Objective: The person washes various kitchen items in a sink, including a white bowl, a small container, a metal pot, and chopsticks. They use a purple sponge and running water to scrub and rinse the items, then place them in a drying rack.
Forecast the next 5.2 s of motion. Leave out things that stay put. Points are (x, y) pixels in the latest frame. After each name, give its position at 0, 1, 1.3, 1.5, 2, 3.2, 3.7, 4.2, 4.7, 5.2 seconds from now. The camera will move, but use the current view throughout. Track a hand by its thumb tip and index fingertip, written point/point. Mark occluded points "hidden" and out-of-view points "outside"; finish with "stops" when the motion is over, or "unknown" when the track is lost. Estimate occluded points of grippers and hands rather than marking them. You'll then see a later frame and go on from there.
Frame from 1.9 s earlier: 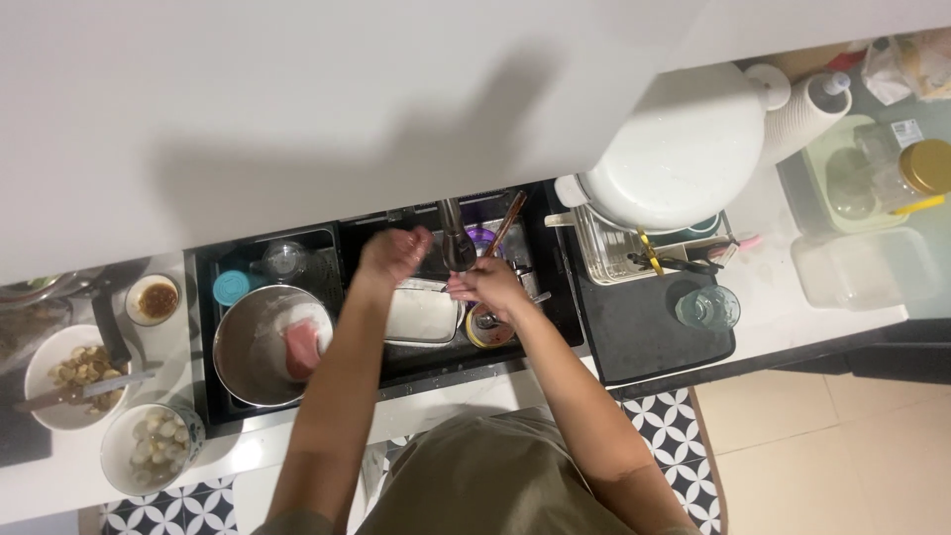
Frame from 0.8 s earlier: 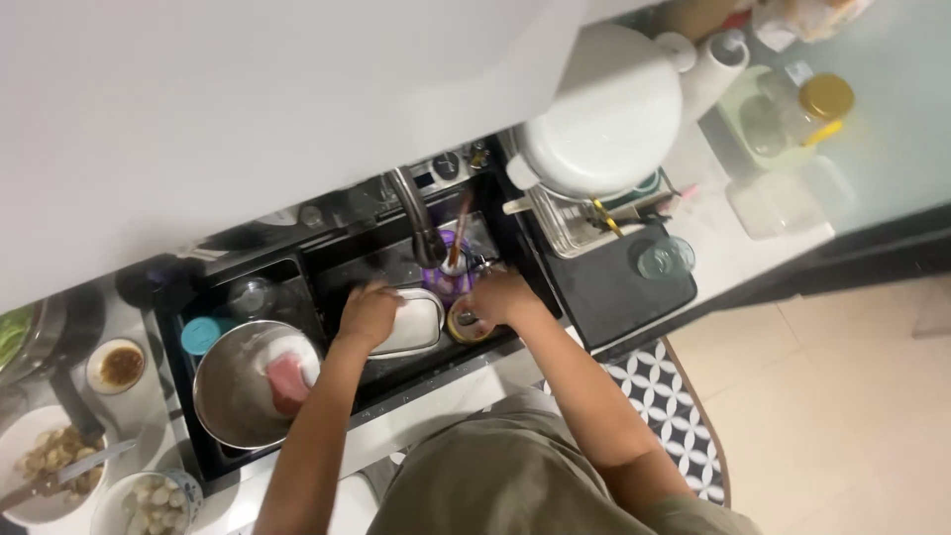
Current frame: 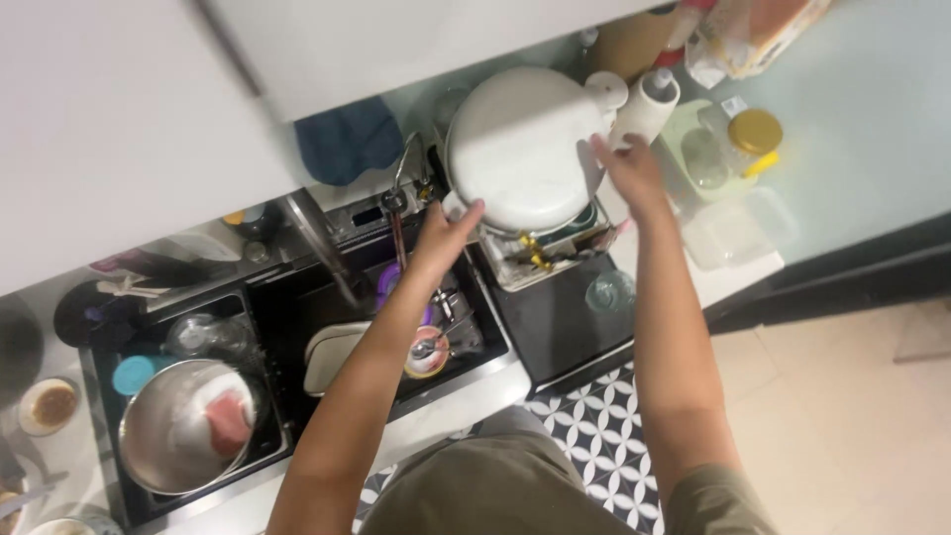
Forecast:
large white pan: (525, 149) (529, 70) (526, 64) (516, 67) hidden (555, 68) (544, 72) (541, 80) (530, 90) (519, 102)
clear glass jar: hidden (546, 113) (534, 109) (531, 103) (681, 74) (674, 199) (661, 197) (661, 197) (664, 178) (702, 115)
gold jar lid: (755, 132) (755, 132) (755, 132) (755, 132) (755, 132) (755, 132) (755, 132) (686, 181) (678, 174) (717, 92)
left hand: (485, 202)/(448, 203) (490, 63)/(437, 20) (487, 42)/outside (488, 49)/outside (491, 72)/(440, 9) (533, 106)/(495, 86) (523, 114)/(472, 97) (519, 110)/(482, 114) (509, 118)/(467, 125) (498, 109)/(431, 67)
right hand: (598, 136)/(624, 138) (563, 84)/(568, 54) (522, 135)/(541, 88) (509, 125)/(539, 85) (636, 88)/(706, 50) (649, 238)/(680, 213) (734, 159)/(797, 143) (682, 188)/(705, 145) (659, 195)/(702, 145) (667, 116)/(736, 65)

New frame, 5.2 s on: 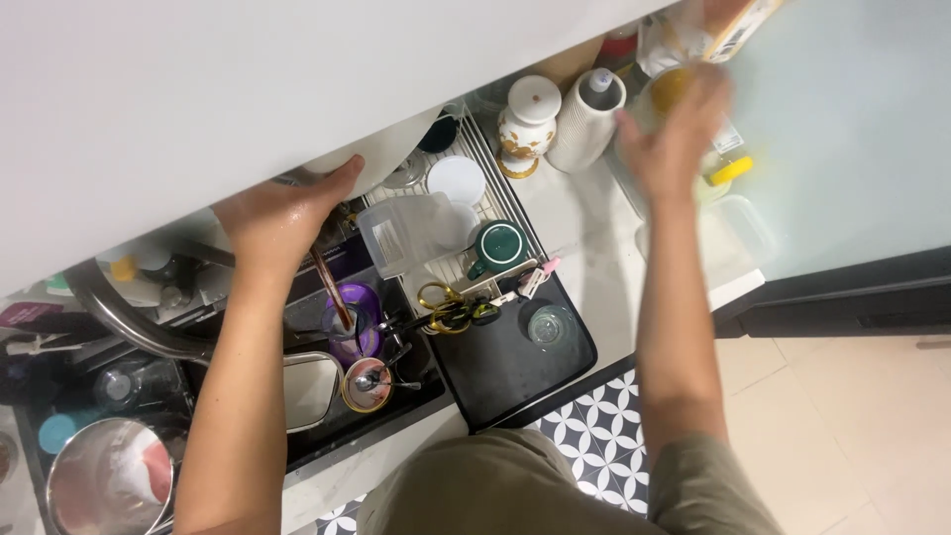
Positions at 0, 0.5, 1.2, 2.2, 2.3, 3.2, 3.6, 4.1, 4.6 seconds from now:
large white pan: (379, 152) (386, 135) (411, 132) (401, 157) (396, 144) (384, 185) stops
clear plastic container with label: (404, 232) (436, 200) (766, 219) (774, 213) stops
metal spoon: (379, 383) (379, 383) (379, 383) (379, 383) (379, 383) (379, 383) (369, 378) (338, 358) (306, 364)
left hand: (356, 161)/(271, 114) (358, 149)/(297, 87) (359, 134)/(336, 124) (360, 157)/(348, 144) (373, 161)/(330, 128) (262, 426)/(264, 428) (236, 374)/(204, 328) (240, 361)/(217, 315) (300, 345)/(303, 345)
right hand: (604, 128)/(678, 66) (450, 255)/(435, 154) (750, 242)/(850, 190) (426, 216)/(442, 175) (417, 217)/(434, 183) (368, 409)/(383, 404) (369, 373)/(380, 350) (336, 370)/(343, 365) (298, 377)/(294, 380)

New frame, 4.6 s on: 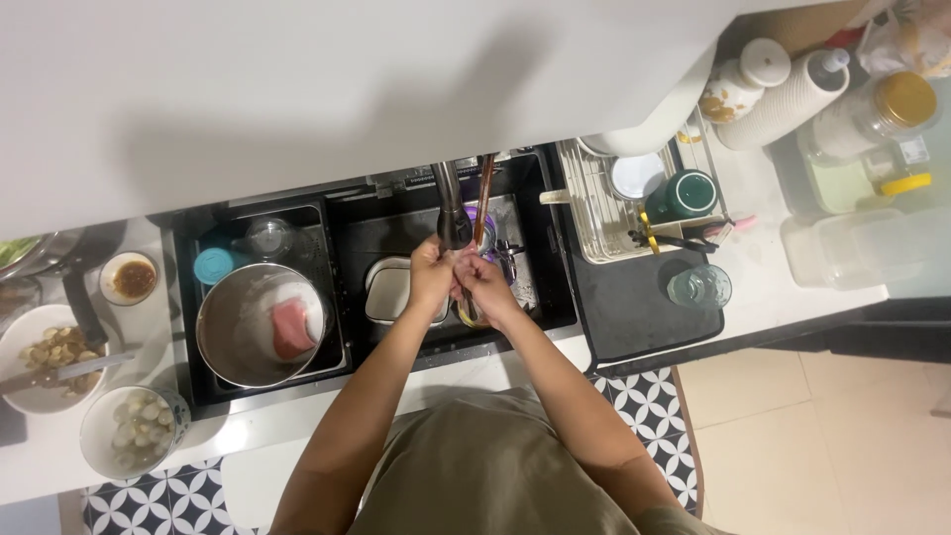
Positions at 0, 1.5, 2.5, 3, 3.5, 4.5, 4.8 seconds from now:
metal spoon: (459, 265) hidden (470, 300) (736, 191) hidden hidden hidden
small metal ladle: hidden hidden hidden hidden hidden (503, 244) (468, 273)
left hand: (459, 245)/(463, 246) (459, 254)/(470, 255) (492, 296)/(489, 292) (747, 200)/(734, 202) (722, 191)/(737, 163) (454, 253)/(444, 251) (462, 259)/(454, 253)
right hand: (452, 274)/(449, 275) (446, 239)/(447, 217) (469, 269)/(460, 282) (512, 268)/(507, 276) (532, 263)/(530, 265) (520, 271)/(518, 264) (495, 300)/(483, 289)

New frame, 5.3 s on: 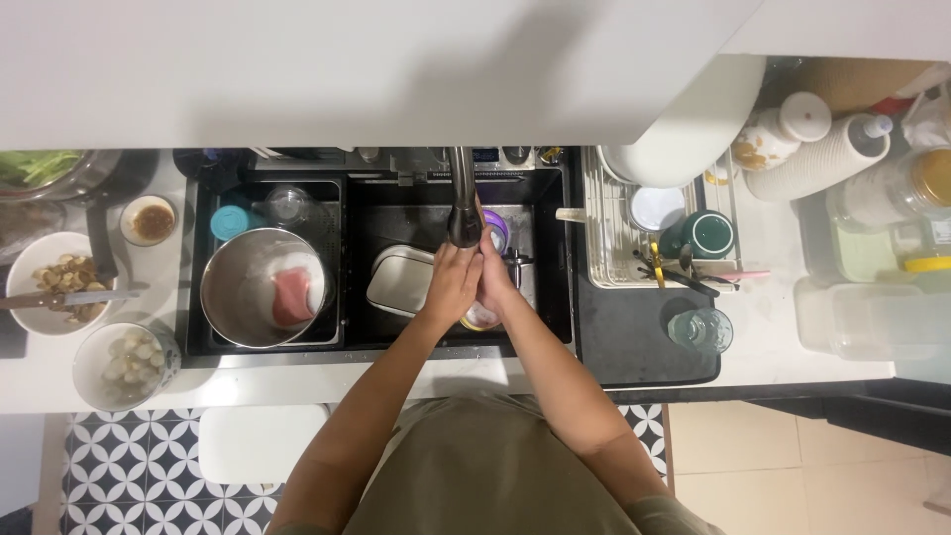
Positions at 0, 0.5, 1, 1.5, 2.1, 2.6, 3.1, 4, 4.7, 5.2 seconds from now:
small metal ladle: (474, 262) (472, 253) (461, 256) (453, 260) (479, 272) hidden hidden (709, 262) stops
brown wooden chopsticks: (478, 208) (478, 208) (478, 208) (478, 208) (478, 208) (478, 208) (478, 208) (492, 199) (466, 263) (464, 275)
left hand: (466, 243)/(464, 229) (451, 227)/(455, 228) (453, 257)/(460, 270) (457, 261)/(457, 261) (465, 269)/(459, 264) (574, 241)/(619, 199) (747, 294)/(765, 258) (422, 305)/(418, 309) (480, 254)/(466, 249) (479, 248)/(469, 246)
right hand: (485, 219)/(451, 240) (472, 237)/(464, 227) (460, 256)/(457, 245) (464, 262)/(465, 253) (486, 272)/(475, 252) (546, 299)/(546, 275) (541, 284)/(539, 274) (488, 199)/(484, 195) (457, 275)/(457, 267) (459, 273)/(462, 266)

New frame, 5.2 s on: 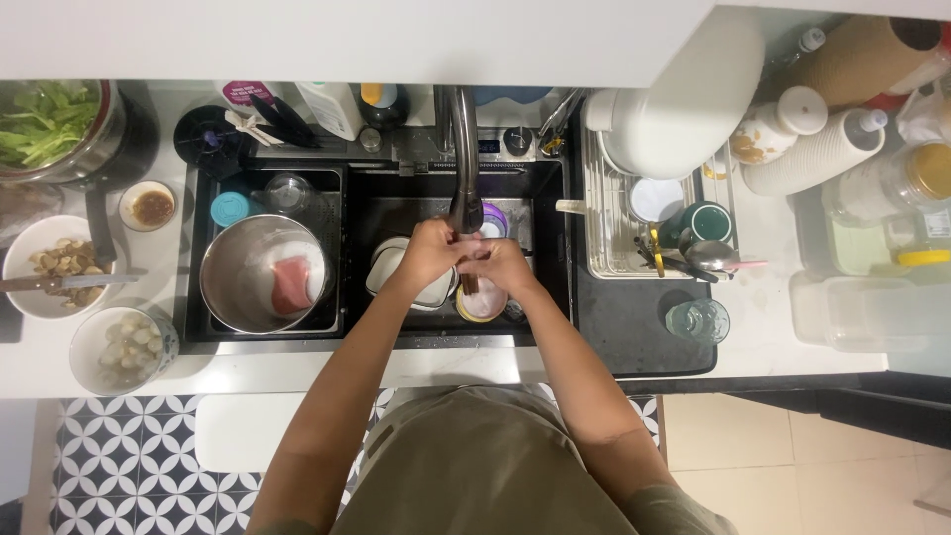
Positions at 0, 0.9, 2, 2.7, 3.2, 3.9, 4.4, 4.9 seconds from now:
brown wooden chopsticks: (468, 270) (476, 251) (468, 252) (476, 278) (757, 204) (774, 236) (746, 238) (746, 238)
left hand: (484, 244)/(474, 242) (417, 194)/(411, 188) (416, 208)/(424, 206) (469, 288)/(467, 281) (772, 215)/(765, 213) (763, 247)/(754, 249) (620, 252)/(616, 244) (480, 317)/(474, 296)
right hand: (462, 269)/(466, 262) (462, 261)/(467, 256) (456, 264)/(462, 263) (477, 283)/(477, 265) (520, 294)/(521, 291) (528, 306)/(530, 301) (500, 296)/(504, 294) (483, 276)/(492, 279)

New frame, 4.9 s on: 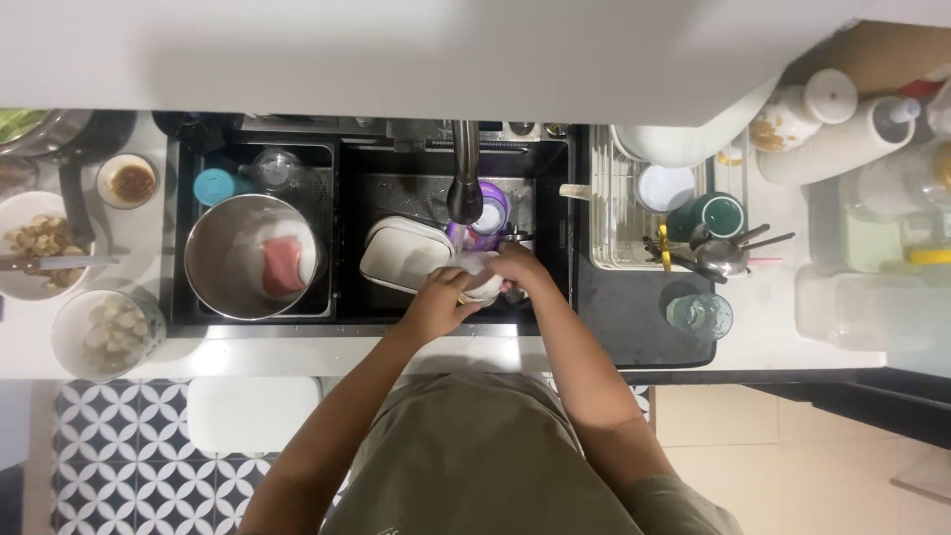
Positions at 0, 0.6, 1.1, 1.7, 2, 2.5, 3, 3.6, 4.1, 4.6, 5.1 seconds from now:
small white bowl: (475, 276) (461, 232) (464, 226) (466, 235) (458, 224) (462, 237) (458, 247) (573, 212) (670, 209) (633, 212) (633, 212)
small yellow-rimmed patterned bowl: hidden (478, 289) (478, 289) (478, 289) (478, 289) (478, 289) (478, 289) (478, 289) (478, 289) (483, 290) (473, 253)
left hand: (478, 304)/(472, 282) (431, 221)/(448, 221) (472, 239)/(471, 247) (491, 248)/(484, 249) (459, 237)/(466, 231) (456, 221)/(458, 224) (446, 236)/(435, 214) (577, 252)/(580, 174) (634, 223)/(687, 187) (608, 235)/(619, 202) (468, 264)/(467, 257)
right hand: (482, 261)/(491, 263) (489, 222)/(486, 211) (493, 208)/(464, 221) (480, 211)/(462, 225) (454, 216)/(461, 205) (460, 211)/(456, 206) (473, 220)/(457, 229) (553, 242)/(534, 259) (501, 301)/(488, 294) (493, 291)/(486, 284) (478, 237)/(471, 226)

